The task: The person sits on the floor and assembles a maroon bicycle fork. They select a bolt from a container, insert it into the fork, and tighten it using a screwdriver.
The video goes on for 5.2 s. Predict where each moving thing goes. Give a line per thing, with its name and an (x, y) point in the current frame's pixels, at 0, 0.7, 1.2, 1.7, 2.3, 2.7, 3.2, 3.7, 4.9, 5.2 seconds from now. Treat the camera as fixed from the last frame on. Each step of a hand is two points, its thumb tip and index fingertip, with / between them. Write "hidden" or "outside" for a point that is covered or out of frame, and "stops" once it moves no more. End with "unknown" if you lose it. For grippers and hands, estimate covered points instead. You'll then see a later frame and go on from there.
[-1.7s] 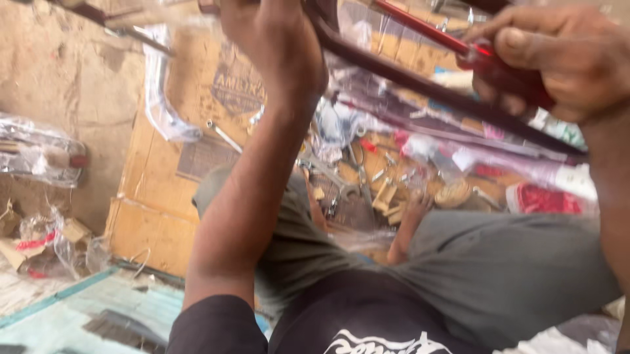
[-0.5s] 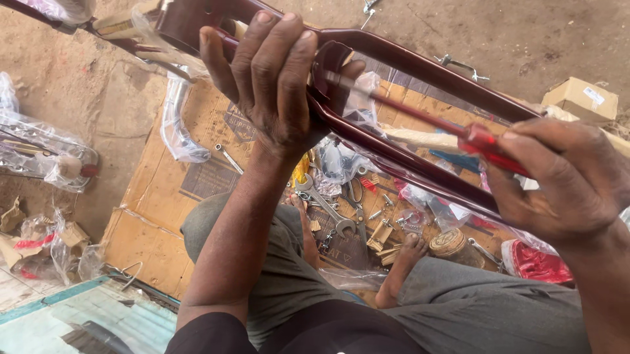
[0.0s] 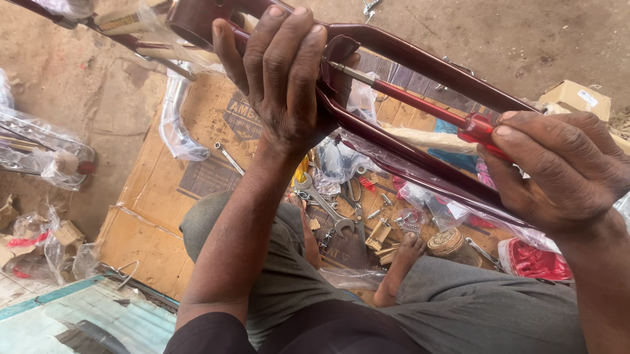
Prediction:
maroon bicycle frame with forked stays: (333, 67) (326, 52) (329, 53) (339, 56) (342, 60) (337, 57) (337, 67) (344, 61) (336, 68) (337, 54)
red-handled screwdriver: (453, 118) (454, 114) (462, 121) (462, 120) (468, 115) (455, 120) (459, 128) (460, 120) (457, 130) (461, 110)
left hand: (347, 54)/(324, 34) (295, 104)/(288, 83) (321, 40)/(287, 22) (305, 37)/(252, 2) (311, 40)/(291, 24) (302, 39)/(268, 7) (303, 50)/(298, 51) (315, 41)/(261, 7) (305, 47)/(286, 32) (302, 35)/(280, 20)
right hand: (482, 148)/(499, 137) (473, 146)/(492, 112) (491, 149)/(492, 115) (473, 152)/(492, 122) (482, 135)/(502, 108) (480, 154)/(479, 128) (472, 153)/(491, 124) (498, 130)/(489, 125) (499, 137)/(478, 129) (475, 138)/(495, 110)

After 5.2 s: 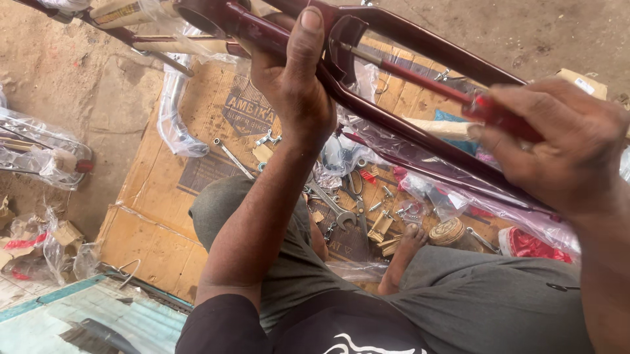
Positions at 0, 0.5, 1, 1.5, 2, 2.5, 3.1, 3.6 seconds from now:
maroon bicycle frame with forked stays: (340, 44) (345, 51) (340, 49) (339, 48) (347, 30) (358, 91) (373, 100) (374, 110)
red-handled screwdriver: (461, 97) (465, 108) (455, 103) (452, 96) (465, 120) (466, 97) (404, 222) (428, 237)
left hand: (306, 26)/(283, 12) (313, 33)/(269, 1) (308, 28)/(290, 11) (310, 24)/outside (328, 8)/outside (322, 69)/(310, 50) (340, 76)/(341, 85) (301, 65)/(310, 64)
right hand: (475, 124)/(493, 96) (496, 120)/(483, 102) (454, 131)/(473, 87) (466, 127)/(461, 93) (500, 129)/(476, 125) (478, 144)/(467, 122) (416, 242)/(411, 213) (433, 261)/(432, 229)

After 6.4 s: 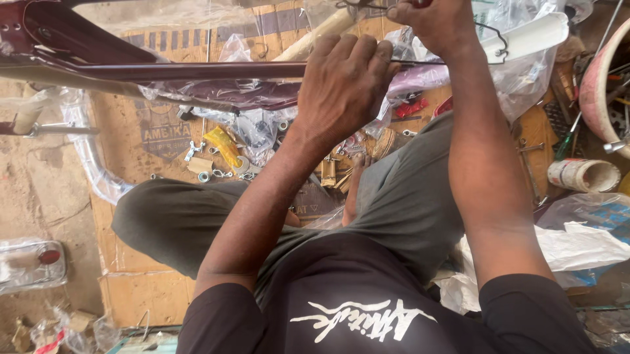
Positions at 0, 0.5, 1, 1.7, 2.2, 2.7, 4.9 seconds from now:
maroon bicycle frame with forked stays: (128, 59) (137, 50) (154, 47) (251, 84) stops
red-handled screwdriver: (418, 3) (456, 30) (459, 33) (428, 116) (313, 159) (313, 159) hidden
left hand: (396, 65)/(378, 53) (375, 55)/(380, 51) (390, 53)/(377, 55) (247, 104)/(249, 100) (244, 109)/(231, 104) (253, 90)/(246, 90) (492, 152)/(485, 149)
right hand: (399, 11)/(415, 14) (426, 50)/(437, 38) (429, 54)/(435, 53) (402, 139)/(385, 123) (314, 137)/(317, 132) (267, 100)/(265, 84) unknown

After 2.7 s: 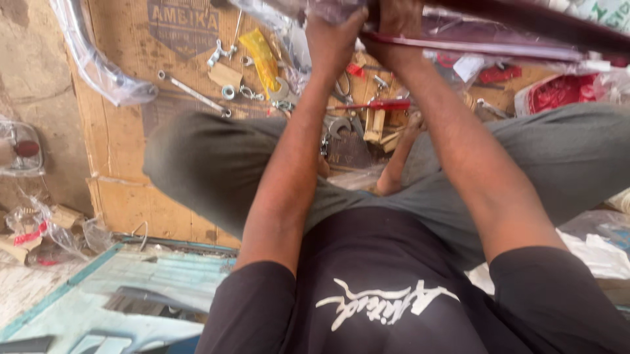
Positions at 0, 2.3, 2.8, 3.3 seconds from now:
left hand: (361, 11)/(348, 9) (617, 153)/(607, 148) outside outside

